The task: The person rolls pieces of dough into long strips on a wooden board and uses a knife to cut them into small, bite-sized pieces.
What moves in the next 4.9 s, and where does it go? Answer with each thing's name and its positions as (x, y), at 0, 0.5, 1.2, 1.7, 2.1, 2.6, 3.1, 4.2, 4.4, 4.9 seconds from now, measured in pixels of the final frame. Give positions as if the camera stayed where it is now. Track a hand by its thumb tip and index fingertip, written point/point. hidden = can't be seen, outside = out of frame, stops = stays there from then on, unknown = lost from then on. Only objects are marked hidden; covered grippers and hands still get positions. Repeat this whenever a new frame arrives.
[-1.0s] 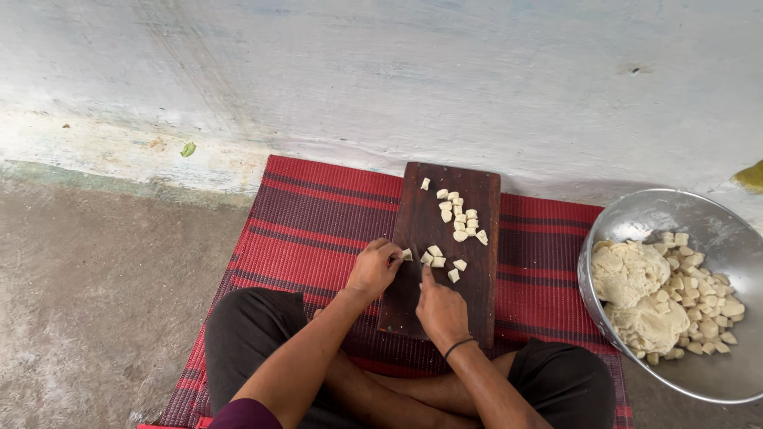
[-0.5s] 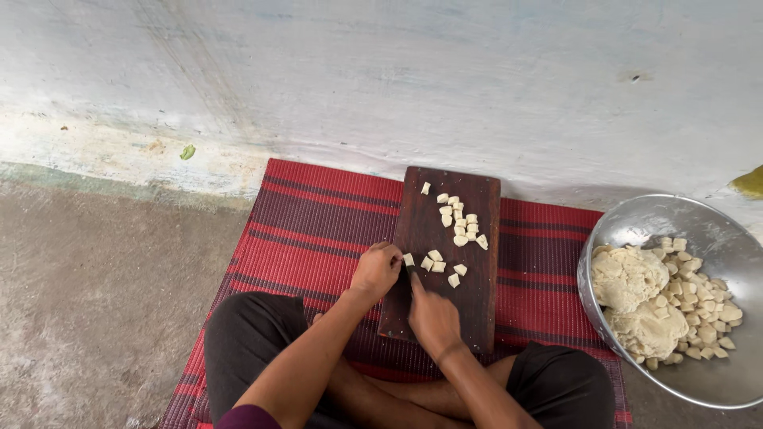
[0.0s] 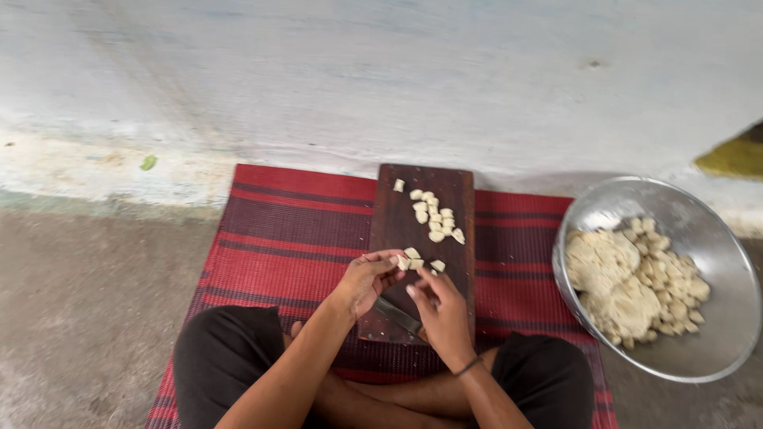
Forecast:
bunch of cut dough pieces: (430, 225) (430, 225) (430, 225) (430, 225) (430, 225) (430, 225) (430, 225) (430, 225) (430, 225) (410, 220)
small dough end piece: (401, 261) (538, 287) hidden hidden hidden hidden hidden hidden hidden hidden
pointed dough piece: (458, 236) (458, 236) (458, 236) (458, 236) (460, 250) (448, 257) (555, 254) hidden hidden hidden
left hand: (393, 258)/(401, 256) (457, 279)/(457, 285) (405, 260)/(386, 234) (419, 252)/(396, 217) (425, 215)/(402, 182) (441, 231)/(459, 234) (464, 253)/(455, 246) (403, 254)/(388, 218) (398, 255)/(380, 190) (399, 243)/(401, 203)
right hand: (411, 291)/(416, 269) (544, 290)/(536, 284) (601, 275)/(608, 271) (446, 250)/(462, 223) (461, 246)/(456, 238) (457, 260)/(453, 250) (563, 257)/(554, 255) (426, 287)/(465, 244) (413, 269)/(451, 221) (410, 243)/(411, 195)

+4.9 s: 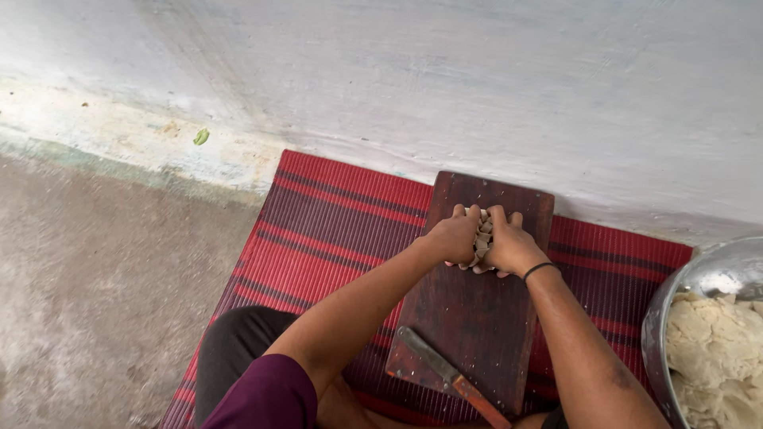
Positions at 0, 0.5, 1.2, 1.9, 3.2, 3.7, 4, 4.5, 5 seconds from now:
knife with wooden handle: (453, 377) (453, 377) (453, 377) (455, 356) (485, 313) (520, 319) (634, 367) outside hidden
bunch of cut dough pieces: (480, 238) (506, 264) hidden hidden hidden hidden hidden hidden hidden
left hand: (463, 268)/(475, 219) (497, 288)/(505, 247) outside (444, 370)/(459, 360) (469, 323)/(481, 308) (452, 292)/(448, 286) (439, 280)/(448, 279) (691, 390)/(657, 377) unknown
right hand: (477, 272)/(488, 213) (498, 298)/(512, 251) outside (643, 348)/(644, 357) (532, 348)/(531, 323) (533, 365)/(534, 357) (642, 394)/(629, 392) outside unknown

